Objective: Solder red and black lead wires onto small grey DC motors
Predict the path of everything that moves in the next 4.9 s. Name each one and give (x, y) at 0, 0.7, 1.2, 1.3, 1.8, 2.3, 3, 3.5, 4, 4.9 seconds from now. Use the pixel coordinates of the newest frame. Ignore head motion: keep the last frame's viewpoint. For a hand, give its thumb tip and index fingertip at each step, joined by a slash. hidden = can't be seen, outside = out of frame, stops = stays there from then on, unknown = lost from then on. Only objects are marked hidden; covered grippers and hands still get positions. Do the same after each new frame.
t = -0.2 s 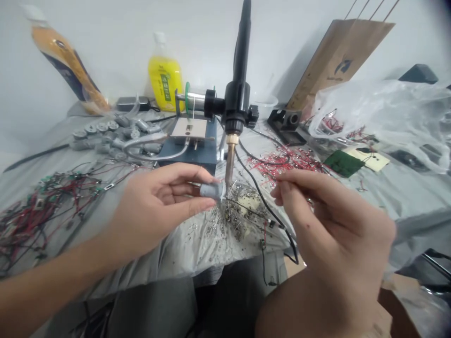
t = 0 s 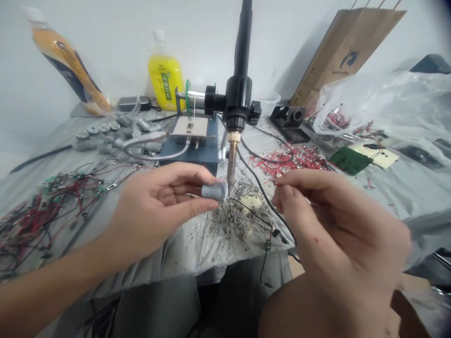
right hand: (284, 192)/(276, 192) (279, 177)/(281, 179) (266, 195)/(262, 193) (270, 194)/(263, 190) (271, 196)/(262, 192) (266, 196)/(264, 201) (267, 194)/(261, 199) (270, 192)/(263, 202) (266, 194)/(263, 202) (263, 200)/(263, 205)

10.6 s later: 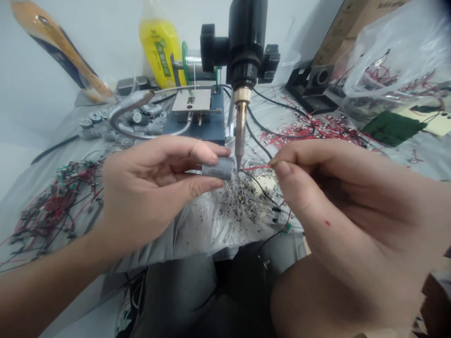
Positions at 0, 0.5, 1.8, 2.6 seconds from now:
small grey DC motor: (218, 168) (218, 169) (218, 170) (221, 179)
left hand: (220, 185)/(222, 163) (222, 187)/(219, 164) (220, 184)/(221, 164) (229, 196)/(224, 171)
right hand: (288, 165)/(278, 179) (284, 168)/(280, 179) (281, 174)/(280, 184) (282, 178)/(283, 190)

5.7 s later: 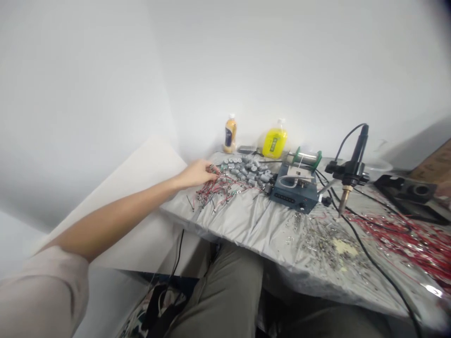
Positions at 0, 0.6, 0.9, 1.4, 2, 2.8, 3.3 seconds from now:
tangled bunch of red and black leads: (215, 186) (217, 196) (216, 194) (226, 192) (244, 174) (227, 167) (223, 198)
left hand: (221, 174)/(218, 172) (220, 178)/(221, 175) (221, 180)/(222, 176) (210, 168)/(211, 167) (207, 150)/(207, 149) (221, 153)/(221, 150) (214, 191)/(217, 185)

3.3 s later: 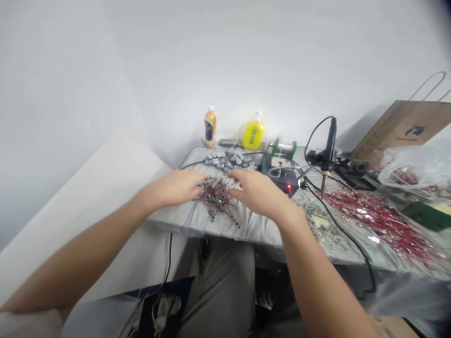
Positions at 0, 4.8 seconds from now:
left hand: (206, 191)/(207, 184) (289, 183)/(291, 177)

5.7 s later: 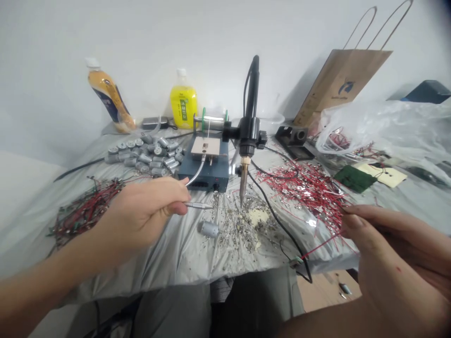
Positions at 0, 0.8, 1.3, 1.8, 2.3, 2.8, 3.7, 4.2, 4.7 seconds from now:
red and black lead wire assembly: (317, 248) (333, 259) (330, 260) (326, 257) (334, 257) (334, 257) (342, 257) stops
right hand: (341, 215)/(347, 213) (374, 231)/(363, 230) (357, 228)/(370, 221) (347, 222)/(362, 218) (365, 230)/(375, 223) (366, 229)/(369, 218) (374, 230)/(380, 220) (372, 231)/(376, 220) (366, 228)/(377, 220)

